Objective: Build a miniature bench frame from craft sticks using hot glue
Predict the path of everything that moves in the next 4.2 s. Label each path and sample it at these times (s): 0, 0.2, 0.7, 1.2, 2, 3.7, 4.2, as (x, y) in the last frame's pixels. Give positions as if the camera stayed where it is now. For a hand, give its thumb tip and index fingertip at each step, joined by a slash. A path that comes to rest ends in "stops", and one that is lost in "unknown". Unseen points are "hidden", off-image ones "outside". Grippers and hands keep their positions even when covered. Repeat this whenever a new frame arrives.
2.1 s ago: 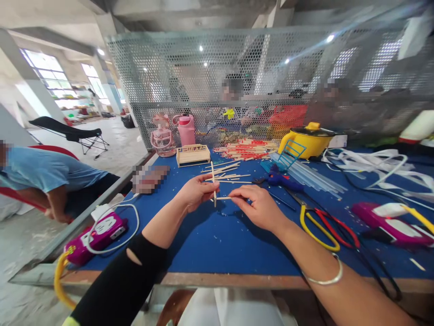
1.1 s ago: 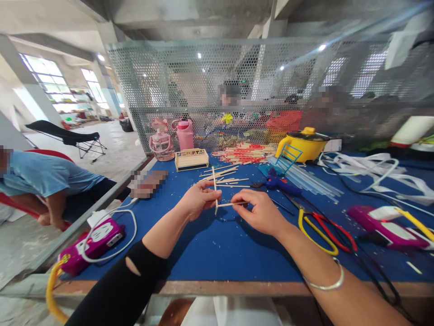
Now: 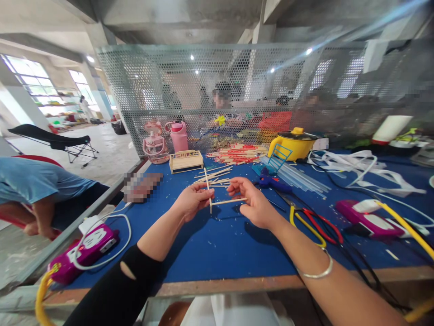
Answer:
long craft stick with short legs attached: (208, 187) (208, 187) (209, 188) (209, 187) (206, 183) (190, 170) (191, 170)
short wooden craft stick: (229, 202) (229, 201) (229, 201) (228, 203) (236, 210) (229, 201) (229, 201)
blue hot glue gun: (274, 183) (274, 183) (274, 183) (274, 183) (274, 183) (252, 197) (249, 197)
left hand: (217, 191)/(214, 184) (216, 191)/(214, 184) (218, 191)/(213, 186) (217, 191)/(214, 186) (214, 189)/(212, 184) (204, 178)/(201, 176) (205, 179)/(203, 178)
right hand: (243, 208)/(230, 185) (244, 208)/(230, 184) (243, 190)/(237, 178) (236, 197)/(232, 184) (242, 198)/(237, 191) (255, 207)/(246, 193) (253, 206)/(244, 195)

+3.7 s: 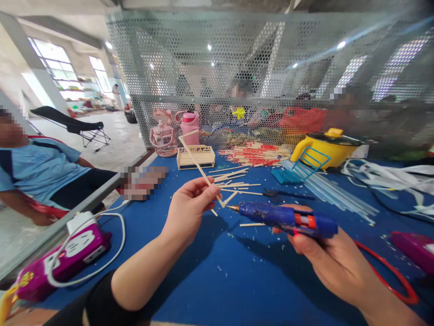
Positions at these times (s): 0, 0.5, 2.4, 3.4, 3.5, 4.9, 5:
long craft stick with short legs attached: (201, 171) (203, 172) (212, 184) (211, 182) (211, 185) (217, 189) (215, 189)
short wooden craft stick: (254, 225) (254, 225) (254, 225) (251, 197) (246, 204) (243, 219) (244, 219)
blue hot glue gun: (285, 218) (282, 219) (329, 169) (312, 200) stops
left hand: (220, 185)/(215, 181) (221, 187)/(217, 183) (220, 189)/(221, 192) (223, 189)/(219, 192) stops
right hand: (290, 235)/(275, 211) (287, 234)/(273, 214) (319, 183)/(319, 161) (262, 203)/(252, 200) (258, 207)/(249, 207) (257, 222)/(247, 221) (257, 222)/(248, 221)

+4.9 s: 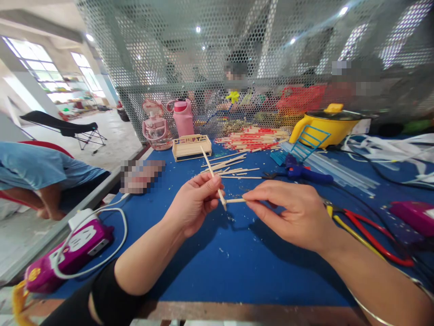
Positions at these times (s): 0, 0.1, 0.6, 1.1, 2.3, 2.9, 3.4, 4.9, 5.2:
long craft stick with short legs attached: (212, 174) (211, 174) (212, 174) (213, 175) (215, 176) (215, 176) (215, 176) (225, 179) (225, 178)
short wooden craft stick: (240, 200) (241, 200) (240, 201) (240, 201) (242, 202) (242, 202) (242, 203) (243, 198) (249, 196)
left hand: (222, 177)/(218, 180) (220, 175)/(217, 180) (223, 177)/(218, 180) (225, 178)/(219, 182) (228, 180)/(221, 185) (229, 181)/(222, 185) (230, 181)/(222, 184) (228, 186)/(231, 179) (232, 191)/(232, 180)

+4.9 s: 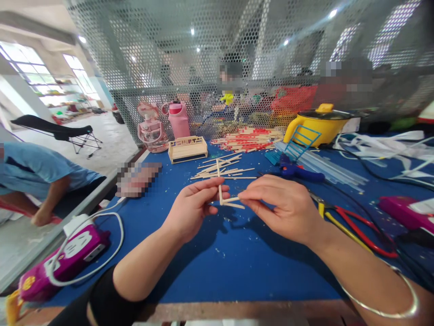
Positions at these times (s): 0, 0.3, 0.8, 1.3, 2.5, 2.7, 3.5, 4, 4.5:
short wooden craft stick: (235, 199) (239, 197) (243, 199) stops
left hand: (222, 188)/(225, 180) (226, 192)/(227, 181) (215, 194)/(228, 188) (217, 196)/(231, 184) (217, 196)/(230, 189) stops
right hand: (247, 199)/(240, 200) (250, 197)/(243, 199) (255, 199)/(249, 200) stops

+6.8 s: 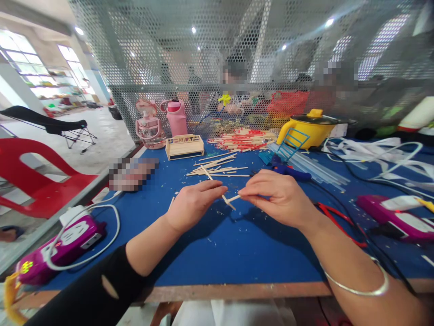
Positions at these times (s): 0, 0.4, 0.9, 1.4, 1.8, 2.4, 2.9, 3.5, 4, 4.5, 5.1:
long craft stick with short legs attached: (213, 182) (221, 191) (219, 200) (216, 203) (217, 203) (220, 203) (220, 203) (219, 200) (221, 203) stops
short wooden craft stick: (237, 197) (239, 213) (237, 221) (232, 222) (233, 213) (230, 216) (233, 212) (232, 213) (228, 216) (230, 213) (231, 213)
left hand: (217, 196)/(228, 190) (227, 209)/(233, 208) (226, 215)/(232, 219) (229, 223)/(232, 218) (232, 223)/(235, 225) (230, 224)/(229, 225) (231, 220)/(228, 223) (232, 220)/(228, 223) (231, 229)/(236, 220) (237, 223)/(236, 225) (237, 222)/(234, 225)
right hand: (244, 197)/(240, 198) (250, 206)/(242, 214) (245, 211)/(243, 222) (236, 214)/(228, 215) (233, 210)/(220, 188) (229, 220)/(227, 222) (234, 218)/(230, 221) (233, 221)/(231, 222) (245, 206)/(234, 201) (247, 220)/(239, 216) (244, 217)/(231, 223)

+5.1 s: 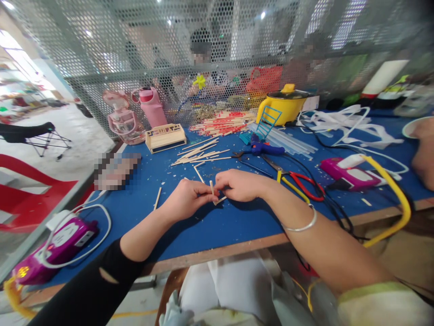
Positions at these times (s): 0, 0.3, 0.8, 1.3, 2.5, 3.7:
right hand: (226, 194)/(215, 200) (224, 191)/(216, 202) (224, 190)/(216, 202) (224, 192)/(217, 202) (224, 167)/(205, 166) (222, 180)/(212, 189)

